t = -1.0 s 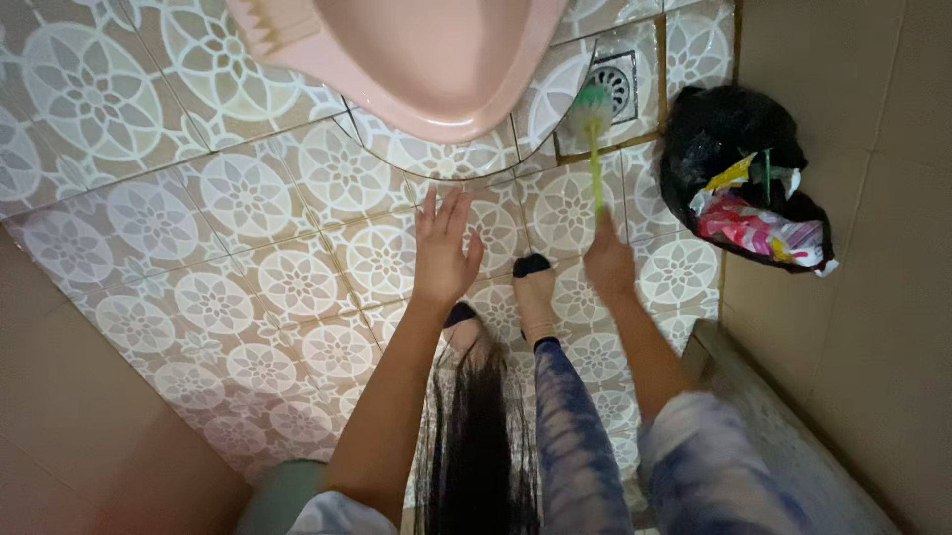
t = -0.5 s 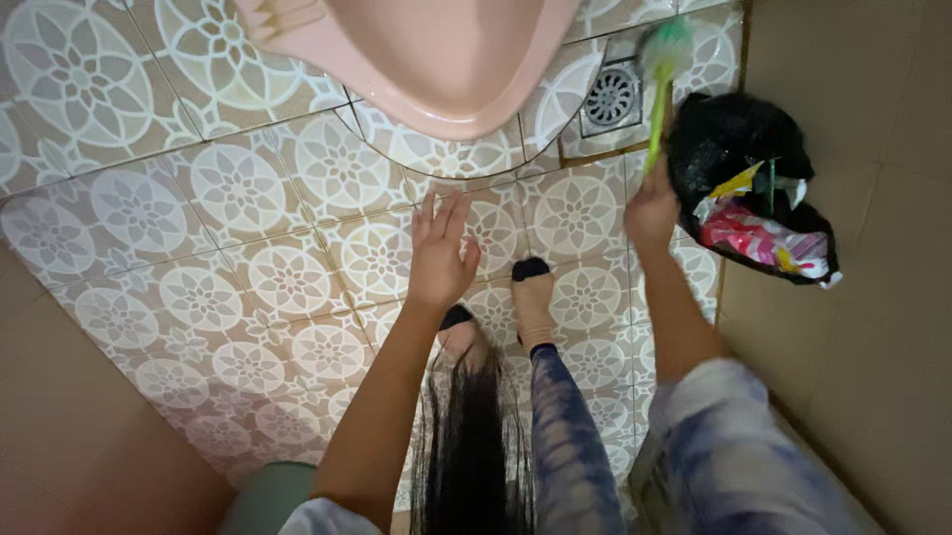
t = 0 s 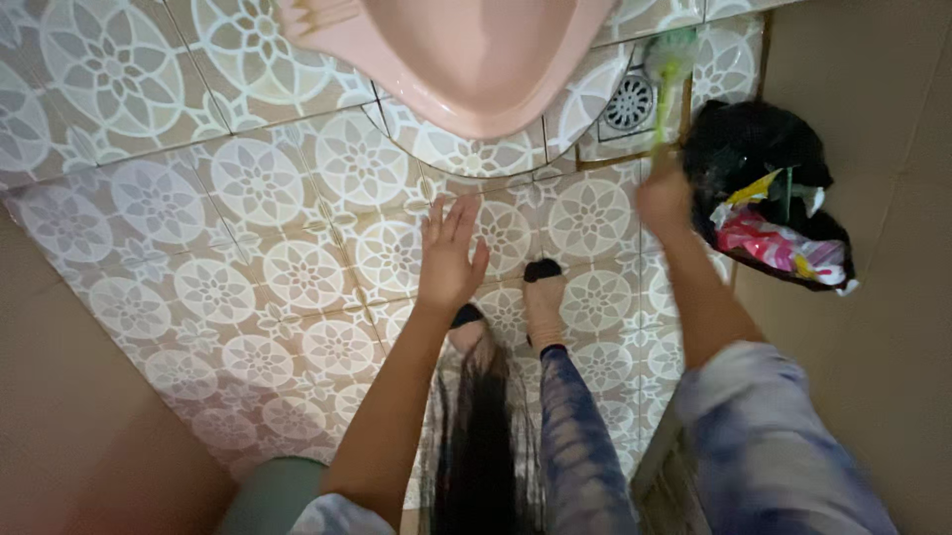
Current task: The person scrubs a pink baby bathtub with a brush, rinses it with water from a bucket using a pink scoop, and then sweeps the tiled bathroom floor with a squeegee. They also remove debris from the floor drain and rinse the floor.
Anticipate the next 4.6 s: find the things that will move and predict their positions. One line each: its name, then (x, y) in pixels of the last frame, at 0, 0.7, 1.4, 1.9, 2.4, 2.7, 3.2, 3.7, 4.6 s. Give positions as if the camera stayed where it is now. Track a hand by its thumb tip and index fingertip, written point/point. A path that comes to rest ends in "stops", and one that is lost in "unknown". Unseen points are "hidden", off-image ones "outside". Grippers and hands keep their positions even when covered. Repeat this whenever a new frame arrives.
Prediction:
green long-handled toilet brush: (663, 101) (676, 92) (662, 142) outside outside outside stops
left hand: (481, 242)/(473, 199) (465, 254)/(459, 211) (459, 250)/(446, 192) outside unknown
right hand: (646, 176)/(653, 145) (657, 164)/(666, 148) (700, 234)/(703, 207) outside unknown

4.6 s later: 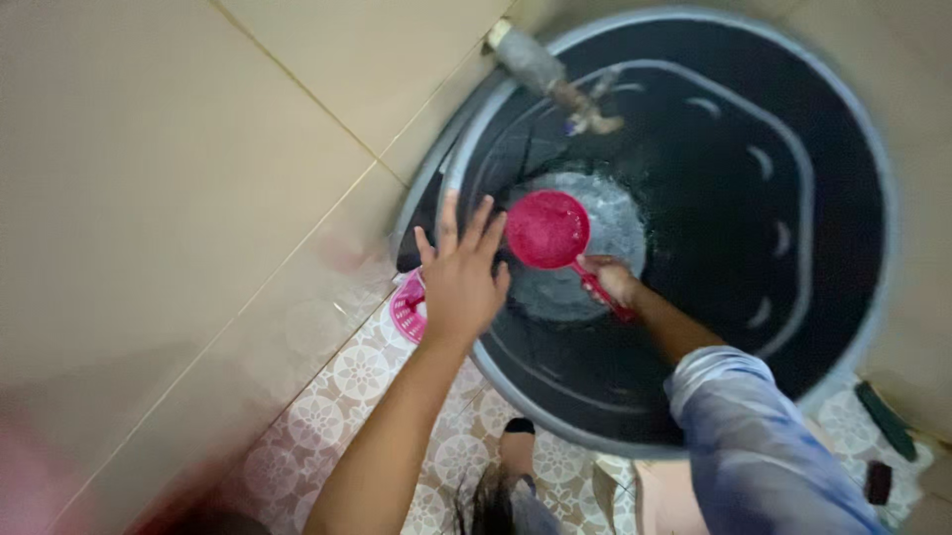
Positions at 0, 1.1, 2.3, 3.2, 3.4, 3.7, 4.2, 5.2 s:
pink plastic water scoop: (550, 232) outside outside outside outside outside outside hidden
left hand: (504, 271)/(501, 218) outside outside outside outside outside outside outside
right hand: (577, 258)/(576, 273) outside outside outside outside outside outside outside

